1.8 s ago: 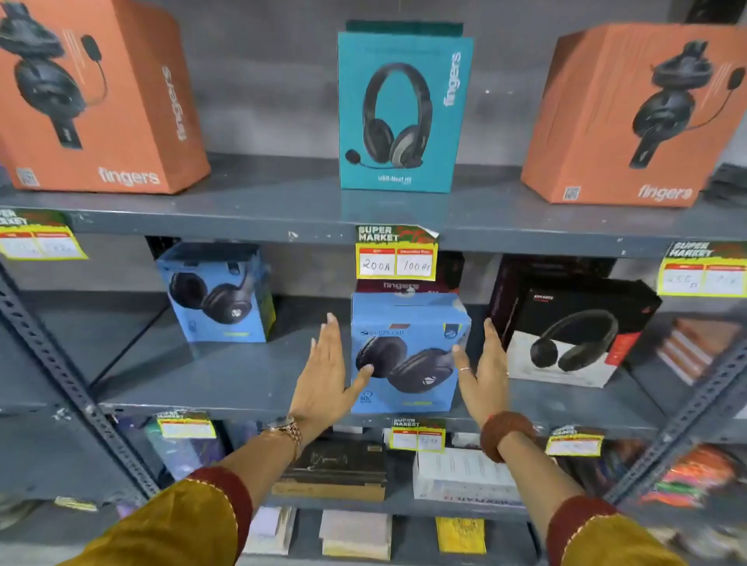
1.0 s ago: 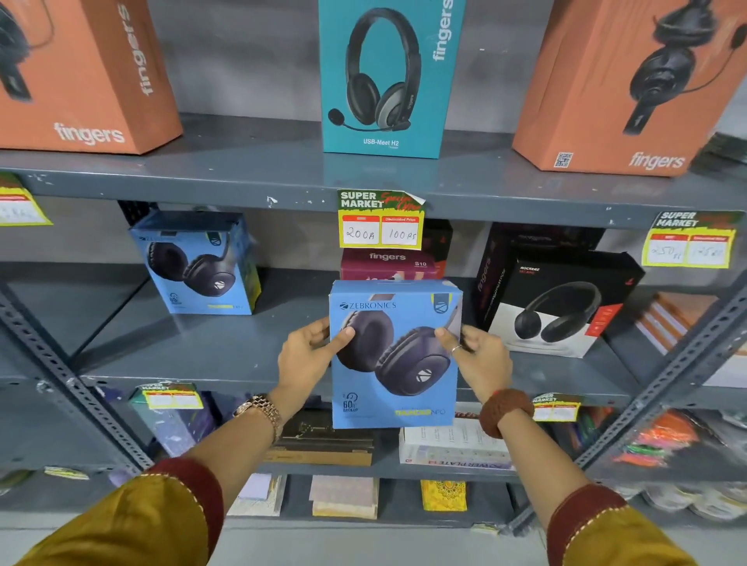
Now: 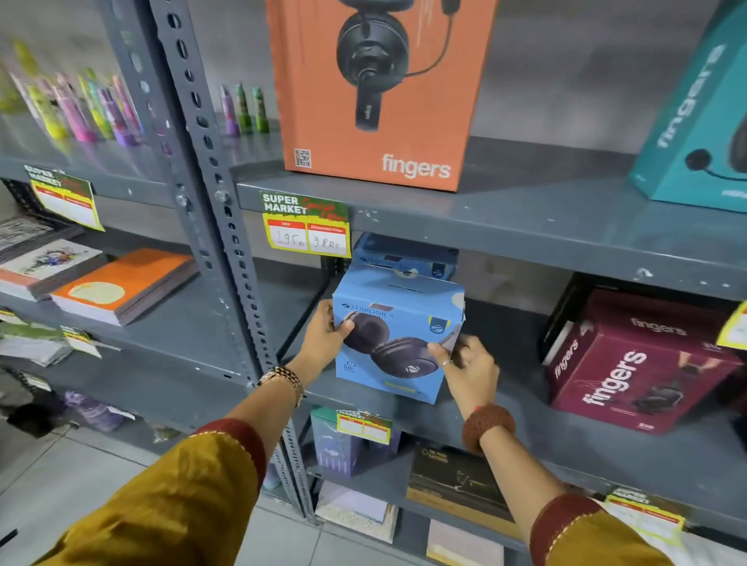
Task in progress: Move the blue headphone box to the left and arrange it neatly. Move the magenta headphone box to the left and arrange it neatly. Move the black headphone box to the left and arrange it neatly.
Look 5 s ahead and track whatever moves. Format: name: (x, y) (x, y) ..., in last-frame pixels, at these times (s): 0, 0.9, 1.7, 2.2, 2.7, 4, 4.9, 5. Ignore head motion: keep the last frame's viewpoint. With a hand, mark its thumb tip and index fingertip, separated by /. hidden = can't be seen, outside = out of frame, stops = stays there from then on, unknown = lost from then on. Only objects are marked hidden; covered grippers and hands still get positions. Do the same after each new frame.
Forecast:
blue headphone box: (394, 335) (378, 328) stops
magenta headphone box: (636, 368) (636, 368) (643, 378) (583, 386) (515, 354) (484, 358) stops
left hand: (348, 325)/(344, 311) (392, 398)/(394, 390) (611, 384)/(587, 345) (523, 389)/(525, 342) (472, 393)/(472, 349) outside outside outside
right hand: (430, 346)/(445, 339) (588, 434)/(591, 423) (705, 386)/(697, 371) (672, 381)/(662, 360) (587, 380)/(578, 351) outside outside outside

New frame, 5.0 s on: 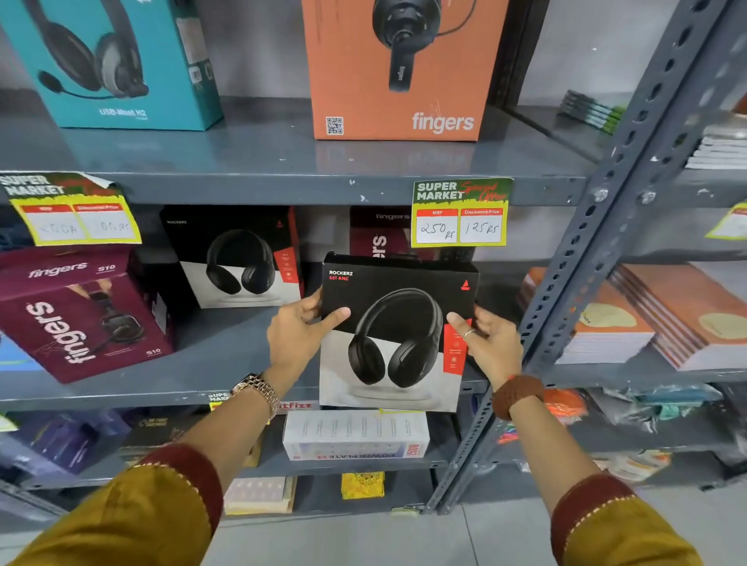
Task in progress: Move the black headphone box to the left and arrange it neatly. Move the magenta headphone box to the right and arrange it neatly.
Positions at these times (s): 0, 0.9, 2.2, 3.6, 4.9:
magenta headphone box: (84, 315) (84, 315) (101, 311) (390, 305) (435, 305)
black and white headphone box: (394, 335) (236, 296) (226, 297) (226, 297) hidden
left hand: (347, 308)/(330, 287) (166, 320)/(156, 275) outside (342, 290)/(362, 288) (87, 287)/(132, 289)
right hand: (447, 309)/(460, 305) (279, 285)/(298, 273) (84, 289)/(116, 274) (467, 295)/(451, 287) unknown

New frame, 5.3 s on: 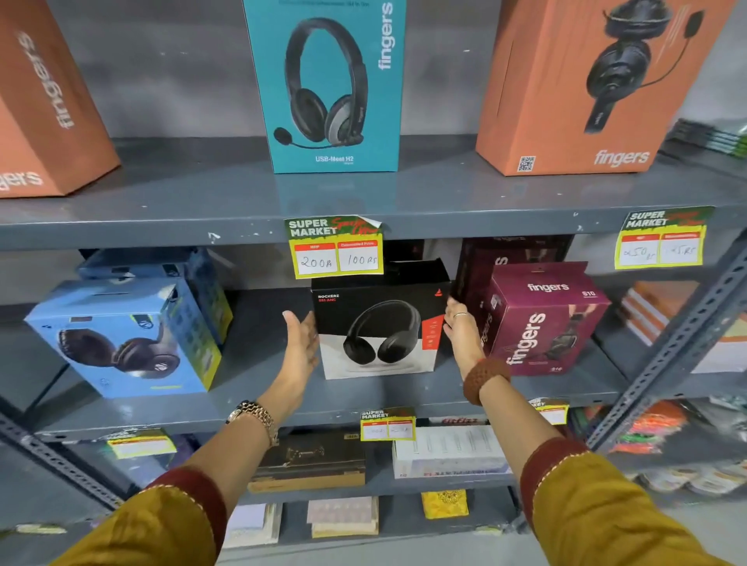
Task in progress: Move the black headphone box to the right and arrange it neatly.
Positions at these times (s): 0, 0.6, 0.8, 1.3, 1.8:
blue headphone box: (126, 338) (126, 338) (126, 338) (126, 338) (153, 338)
left hand: (288, 312)/(311, 312) (236, 354)/(249, 355) (141, 377)/(155, 377) outside/(25, 334) outside/(60, 326)

